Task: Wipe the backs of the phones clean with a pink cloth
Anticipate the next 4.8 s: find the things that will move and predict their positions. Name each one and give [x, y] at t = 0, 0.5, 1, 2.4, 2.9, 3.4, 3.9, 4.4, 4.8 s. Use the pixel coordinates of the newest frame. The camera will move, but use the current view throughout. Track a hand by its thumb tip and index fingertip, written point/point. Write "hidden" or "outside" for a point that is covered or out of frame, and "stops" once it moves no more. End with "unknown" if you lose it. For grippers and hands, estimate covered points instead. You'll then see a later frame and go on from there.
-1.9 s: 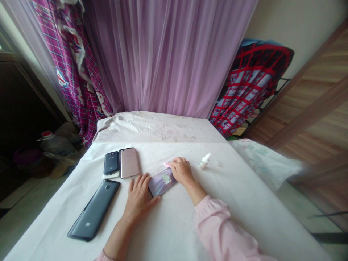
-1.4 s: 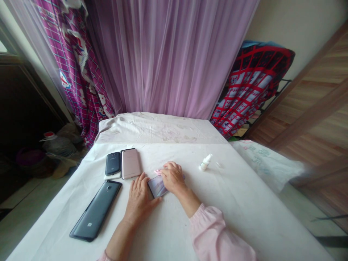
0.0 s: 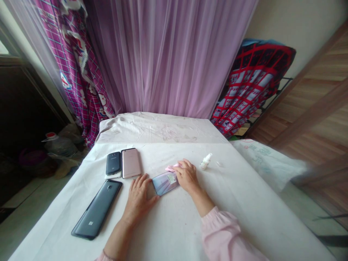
pink cloth: [171, 167] [157, 177] [169, 181] [162, 177] [161, 181] [166, 181] [170, 182] [168, 183] [168, 186]
shiny purple phone: [166, 182] [169, 182] [165, 183] [173, 190] stops
left hand: [154, 194]/[151, 181] [154, 194]/[150, 179] [154, 194]/[150, 177] [158, 179]/[155, 182] [157, 178]/[158, 176] [159, 176]/[161, 175] [168, 179]/[161, 182] [169, 177]/[163, 180] [169, 179]/[164, 181]
right hand: [177, 170]/[170, 167] [161, 180]/[155, 179] [173, 178]/[170, 176] [174, 170]/[172, 163] [166, 184]/[162, 187] [167, 179]/[163, 186] [173, 175]/[172, 179] stops

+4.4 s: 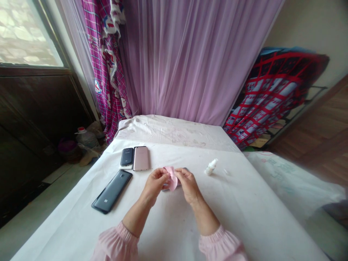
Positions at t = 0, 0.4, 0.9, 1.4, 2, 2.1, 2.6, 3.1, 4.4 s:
pink cloth: [171, 178] [171, 181] [188, 183] [182, 192] [175, 187] [174, 186] [179, 187] [182, 183] [180, 171]
shiny purple phone: [176, 181] [176, 181] [176, 181] [176, 181] [176, 181] [176, 181] [176, 181] [176, 181] [169, 177]
left hand: [173, 172]/[167, 175] [172, 173]/[168, 175] [181, 198]/[175, 196] [183, 183]/[180, 172] [177, 172]/[177, 172] [175, 170]/[174, 171] [172, 181]/[174, 179] [176, 185]/[174, 183] [159, 188]/[159, 179]
right hand: [174, 172]/[173, 177] [175, 171]/[173, 175] [200, 162]/[198, 166] [187, 169]/[186, 171] [177, 186]/[179, 167] [176, 190]/[176, 170] [180, 180]/[178, 179] [183, 181]/[183, 173] [182, 170]/[179, 168]

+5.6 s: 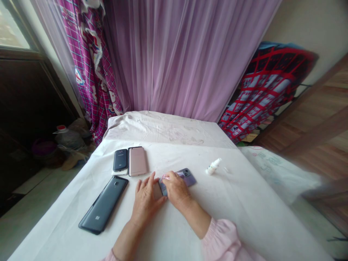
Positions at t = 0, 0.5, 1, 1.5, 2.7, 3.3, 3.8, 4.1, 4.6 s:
pink cloth: [165, 176] [170, 175] [175, 173] [161, 176] [169, 187] [164, 178] [164, 178] [164, 175] [166, 179]
shiny purple phone: [178, 182] [175, 183] [171, 184] [178, 182] [178, 182] [178, 183] stops
right hand: [166, 182]/[162, 183] [169, 179]/[165, 180] [176, 175]/[173, 178] [162, 180]/[159, 181] [169, 192]/[163, 193] [165, 183]/[160, 185] [165, 183]/[161, 184] [164, 180]/[160, 182] [166, 183]/[162, 184]

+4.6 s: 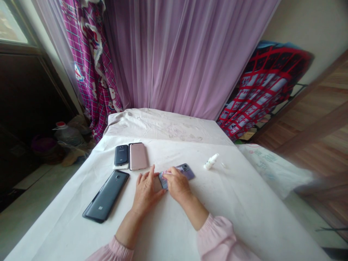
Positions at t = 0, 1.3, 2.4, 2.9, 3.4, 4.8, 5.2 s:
pink cloth: [166, 173] [166, 178] [170, 183] [165, 177] [181, 179] [184, 176] [188, 172]
right hand: [166, 177]/[162, 178] [166, 182]/[161, 184] [169, 187]/[164, 190] [165, 182]/[161, 184] [182, 182]/[176, 182] [184, 181]/[178, 181] [188, 176]/[183, 177]

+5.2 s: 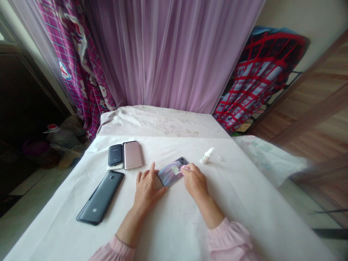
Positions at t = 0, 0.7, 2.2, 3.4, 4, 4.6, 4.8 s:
pink cloth: [184, 168] [186, 168] [174, 176] [177, 174] [185, 170] [185, 169] [190, 166]
right hand: [184, 172]/[180, 173] [186, 172]/[182, 171] [175, 180]/[171, 180] [178, 178]/[174, 178] [186, 174]/[182, 174] [186, 173]/[182, 172] [191, 169]/[187, 168]

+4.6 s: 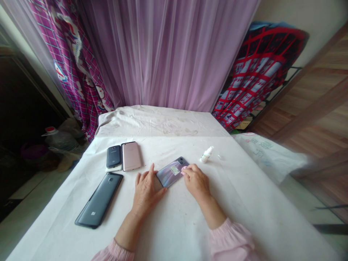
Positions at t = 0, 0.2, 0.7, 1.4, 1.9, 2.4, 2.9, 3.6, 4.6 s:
pink cloth: [185, 169] [190, 165] [184, 170] [178, 160] [182, 167] [183, 167] [184, 169] [186, 167] [191, 166]
shiny purple phone: [173, 173] [173, 173] [173, 173] [171, 174] [172, 173] [173, 173] [174, 176] [180, 174] [186, 169]
left hand: [162, 187]/[154, 163] [162, 187]/[154, 164] [162, 187]/[154, 164] [162, 187]/[154, 164] [161, 187]/[155, 166] [168, 186]/[163, 170] [169, 190]/[164, 175] [170, 190]/[175, 176] [178, 188]/[188, 169]
right hand: [186, 173]/[181, 172] [191, 169]/[187, 168] [186, 173]/[180, 174] [178, 165]/[175, 167] [183, 171]/[179, 171] [184, 170]/[179, 171] [185, 172]/[179, 171] [189, 171]/[182, 168] [195, 170]/[187, 168]

